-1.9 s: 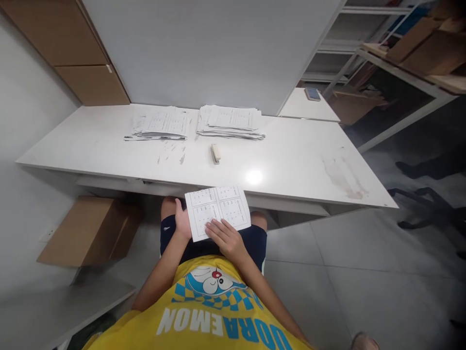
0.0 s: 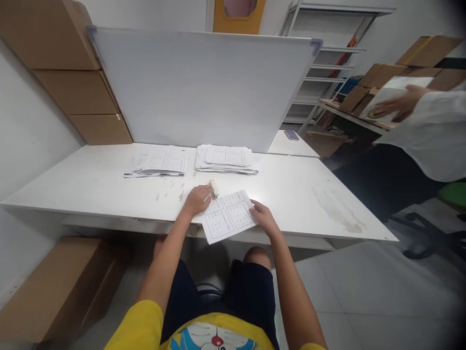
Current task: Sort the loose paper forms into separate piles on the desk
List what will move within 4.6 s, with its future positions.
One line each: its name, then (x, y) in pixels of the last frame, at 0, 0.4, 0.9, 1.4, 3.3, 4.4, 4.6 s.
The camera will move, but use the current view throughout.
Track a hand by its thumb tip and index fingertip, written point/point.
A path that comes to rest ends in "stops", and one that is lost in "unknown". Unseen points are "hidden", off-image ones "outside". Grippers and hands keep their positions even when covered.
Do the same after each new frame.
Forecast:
printed paper form: (229, 216) (238, 210) (231, 207) (231, 207) (227, 147) stops
right hand: (250, 209)/(247, 200) (261, 207)/(259, 197) (254, 206)/(254, 196) (255, 205)/(254, 196) (240, 175)/(249, 170) (240, 175)/(247, 170) (245, 172)/(244, 169)

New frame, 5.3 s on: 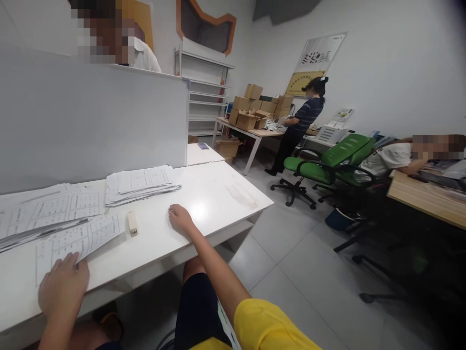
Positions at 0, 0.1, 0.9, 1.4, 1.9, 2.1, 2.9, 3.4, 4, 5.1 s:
printed paper form: (79, 243) (79, 243) (73, 244) (182, 238) (194, 239) (193, 238) (164, 247) (157, 245) (158, 243) (159, 235)
left hand: (84, 262)/(76, 253) (84, 263)/(76, 253) (75, 263)/(76, 254) (169, 258)/(179, 245) (178, 253)/(188, 243) (176, 253)/(185, 241) (141, 280)/(146, 255) (135, 238)/(124, 226) (131, 241)/(131, 234) (138, 244)/(137, 228)
right hand: (171, 212)/(168, 209) (171, 212)/(167, 210) (173, 210)/(168, 210) (207, 240)/(184, 238) (217, 241)/(204, 240) (215, 240)/(206, 238) (186, 246)/(182, 238) (180, 236)/(175, 234) (182, 235)/(176, 230) (180, 228)/(175, 223)

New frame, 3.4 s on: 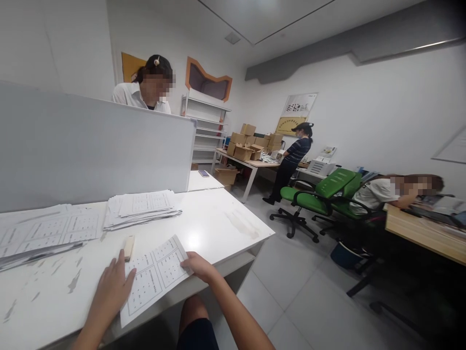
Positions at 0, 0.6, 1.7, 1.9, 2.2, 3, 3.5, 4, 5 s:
printed paper form: (155, 276) (156, 274) (158, 264) (158, 263) (158, 263) (158, 265) (158, 263) (158, 261) (171, 215)
left hand: (132, 266)/(122, 251) (128, 270)/(128, 261) (134, 273)/(135, 254) (134, 274)/(135, 255) (134, 274)/(134, 255) (124, 279)/(134, 259) (125, 280)/(135, 257) (125, 278)/(134, 256) (135, 275)/(132, 255)
right hand: (181, 266)/(175, 263) (183, 264)/(176, 259) (182, 256)/(177, 250) (182, 256)/(176, 251) (181, 256)/(176, 250) (182, 257)/(175, 251) (183, 258)/(175, 251) (183, 258)/(175, 250) (188, 224)/(185, 219)

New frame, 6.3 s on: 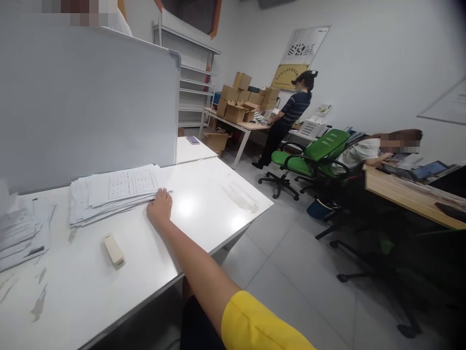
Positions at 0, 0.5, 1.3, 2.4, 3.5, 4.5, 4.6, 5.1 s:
printed paper form: hidden outside (138, 315) outside outside (119, 276) (120, 277) (144, 282)
right hand: (152, 203)/(161, 190) (154, 203)/(161, 191) (172, 299)/(168, 284) (150, 346)/(140, 338) outside (164, 265)/(159, 265) (164, 266)/(160, 266) (181, 278)/(181, 282)

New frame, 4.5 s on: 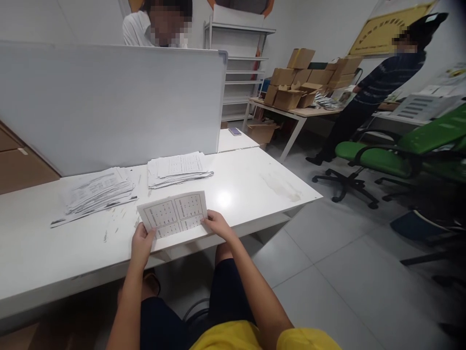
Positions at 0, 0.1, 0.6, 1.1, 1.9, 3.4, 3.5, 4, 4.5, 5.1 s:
printed paper form: (175, 219) (175, 220) (186, 226) (196, 237) (200, 230) (204, 186) (191, 179) (179, 176) (179, 171) (179, 171)
left hand: (157, 227)/(152, 224) (155, 226)/(151, 223) (156, 229)/(155, 226) (168, 233)/(169, 225) (179, 208)/(179, 202) (184, 216)/(185, 215) (183, 216)/(185, 215) (186, 218)/(184, 217) (183, 217)/(185, 215) (172, 223)/(179, 213)
right hand: (204, 220)/(200, 219) (203, 221)/(200, 221) (215, 230)/(215, 233) (229, 229)/(231, 232) (230, 221)/(231, 224) (228, 195)/(234, 198) (215, 187)/(221, 189) (202, 177)/(209, 172) (200, 179)/(204, 173) (201, 195)/(210, 187)

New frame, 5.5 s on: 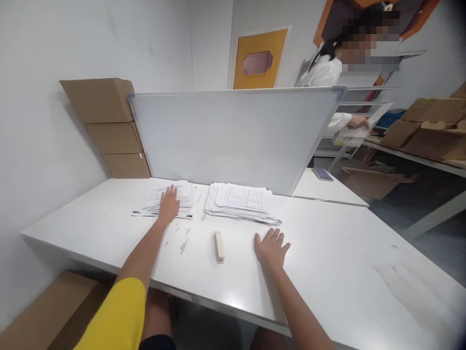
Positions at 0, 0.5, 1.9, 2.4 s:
printed paper form: (175, 193) (175, 193) (179, 207) (185, 224)
left hand: (177, 202)/(175, 191) (178, 203)/(169, 193) (170, 227)/(175, 220) (165, 232)/(161, 227)

